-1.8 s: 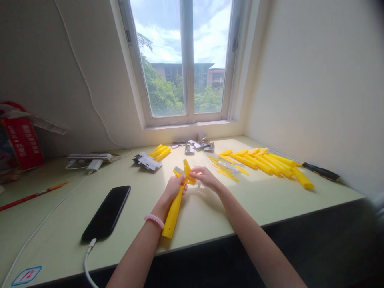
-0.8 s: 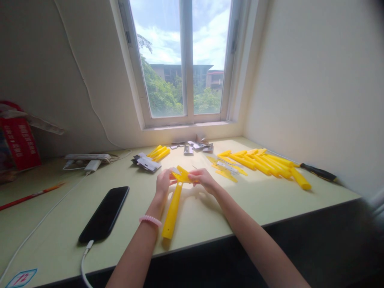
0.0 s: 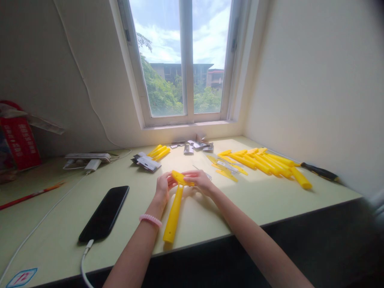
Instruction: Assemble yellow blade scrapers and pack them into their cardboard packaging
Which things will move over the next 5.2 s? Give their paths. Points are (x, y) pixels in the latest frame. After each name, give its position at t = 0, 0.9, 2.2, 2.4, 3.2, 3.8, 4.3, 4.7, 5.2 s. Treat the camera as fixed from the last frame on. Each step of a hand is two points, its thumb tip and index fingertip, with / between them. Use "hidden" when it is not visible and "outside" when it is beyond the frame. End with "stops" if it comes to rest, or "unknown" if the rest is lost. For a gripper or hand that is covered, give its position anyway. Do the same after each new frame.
yellow blade scraper: (175, 208) (175, 198) (174, 197) (173, 197) (179, 206) stops
yellow plastic clamp plate: (181, 178) (179, 173) (175, 173) (175, 173) (191, 180) stops
left hand: (173, 173)/(176, 173) (181, 172)/(181, 176) (177, 173)/(178, 174) (178, 174)/(179, 175) (191, 181)/(194, 186) stops
right hand: (184, 180)/(181, 175) (192, 168)/(190, 166) (190, 180)/(189, 182) (190, 180)/(189, 182) (187, 174)/(187, 174) (187, 175)/(186, 176) stops

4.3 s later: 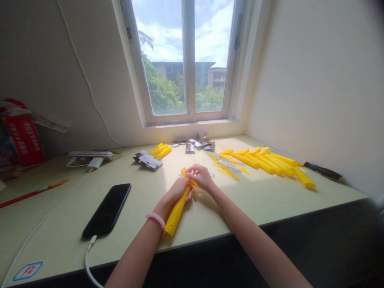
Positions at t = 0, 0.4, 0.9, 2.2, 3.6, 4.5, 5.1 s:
yellow blade scraper: (179, 204) (179, 205) (179, 205) (175, 194) (177, 200) (177, 199) (180, 195)
yellow plastic clamp plate: (190, 178) (191, 179) (191, 179) (172, 170) (183, 174) (183, 171) (186, 169)
left hand: (191, 178)/(194, 184) (191, 180)/(195, 186) (192, 179)/(195, 184) (175, 170)/(176, 173) (185, 175)/(187, 178) (185, 172)/(187, 177) (182, 171)/(179, 162)
right hand: (188, 173)/(187, 174) (188, 175)/(187, 175) (189, 175)/(188, 176) (191, 178)/(189, 179) (189, 177)/(190, 175) (191, 175)/(192, 175) (194, 172)/(195, 171)

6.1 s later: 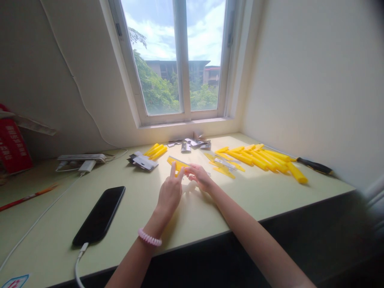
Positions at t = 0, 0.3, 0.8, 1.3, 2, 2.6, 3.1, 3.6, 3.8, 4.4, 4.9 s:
yellow blade scraper: (176, 190) (176, 190) (167, 182) (159, 182) (167, 187) (166, 189) (166, 188) (166, 187) stops
yellow plastic clamp plate: (179, 166) (179, 166) (166, 158) (161, 160) (180, 164) (179, 165) (180, 165) (178, 165) (175, 164) stops
small clear-handled screwdriver: hidden hidden (202, 171) (202, 171) hidden hidden hidden hidden (199, 169) (200, 156) (196, 161)
left hand: (177, 183)/(184, 169) (177, 183)/(184, 168) (171, 172)/(171, 160) (164, 169)/(160, 159) (176, 175)/(176, 163) (176, 175)/(176, 164) (176, 175)/(176, 164) (174, 175)/(173, 163) (172, 173)/(171, 163) stops
right hand: (186, 169)/(186, 172) (186, 169)/(186, 172) (185, 170)/(182, 172) (183, 175)/(182, 177) (188, 167)/(187, 168) (187, 168)/(187, 169) (187, 169)/(187, 170) (190, 165)/(188, 168) (200, 168)/(200, 167) (206, 153)/(205, 155) (198, 158)/(198, 160)

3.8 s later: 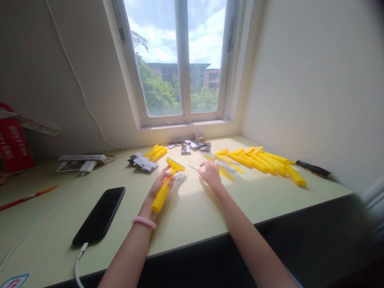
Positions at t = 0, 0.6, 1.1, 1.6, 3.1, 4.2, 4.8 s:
small clear-handled screwdriver: (199, 170) (200, 158) (196, 162) stops
right hand: (200, 170)/(199, 169) (205, 154)/(205, 157) (198, 160)/(198, 162) (196, 160)/(197, 163) (200, 157)/(203, 163) (201, 159)/(200, 160) (200, 160)/(199, 161)

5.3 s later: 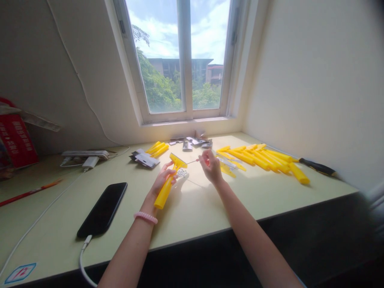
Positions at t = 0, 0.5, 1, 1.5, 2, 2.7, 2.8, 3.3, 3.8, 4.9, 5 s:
yellow plastic clamp plate: (178, 162) (178, 161) (178, 161) (176, 161) (177, 162) (178, 162) (178, 162) (174, 158) (174, 159) (166, 160) (166, 160)
small clear-handled screwdriver: (199, 160) (199, 160) (199, 160) (197, 161) (198, 163) (197, 163) (197, 163) (196, 160) (196, 159) (183, 175) (182, 175)
left hand: (176, 171)/(174, 161) (175, 172)/(174, 161) (175, 171)/(173, 161) (174, 171)/(172, 160) (175, 171)/(173, 161) (177, 173)/(175, 162) (177, 172)/(175, 162) (174, 169)/(170, 159) (175, 169)/(170, 159) (169, 168)/(163, 160) (168, 167)/(162, 160)
right hand: (202, 157)/(202, 158) (202, 157)/(202, 158) (200, 158)/(200, 159) (199, 160)/(200, 159) (200, 161)/(200, 163) (198, 161)/(199, 163) (198, 161)/(199, 163) (197, 159)/(198, 161) (199, 157)/(198, 158) (182, 176)/(180, 175) (181, 176)/(180, 176)

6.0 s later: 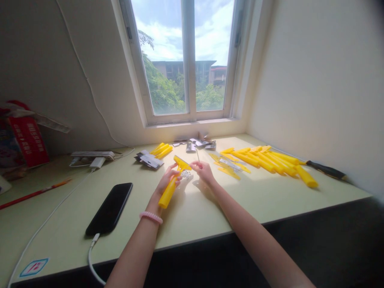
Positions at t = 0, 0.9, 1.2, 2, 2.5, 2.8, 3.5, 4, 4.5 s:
yellow plastic clamp plate: (182, 164) (191, 169) (191, 168) (182, 164) (183, 165) (184, 165) (184, 165) (186, 167) (187, 168)
left hand: (180, 172)/(178, 163) (187, 179)/(189, 168) (186, 178)/(187, 166) (179, 173)/(179, 163) (180, 174)/(181, 164) (181, 174)/(181, 163) (182, 174)/(181, 164) (183, 176)/(183, 166) (184, 176)/(184, 166)
right hand: (191, 165)/(189, 167) (192, 166)/(192, 167) (194, 162)/(196, 162) (204, 157)/(202, 159) (204, 158)/(202, 160) (203, 158)/(201, 160) (202, 158)/(201, 160) (206, 156)/(204, 157) (206, 157)/(206, 157)

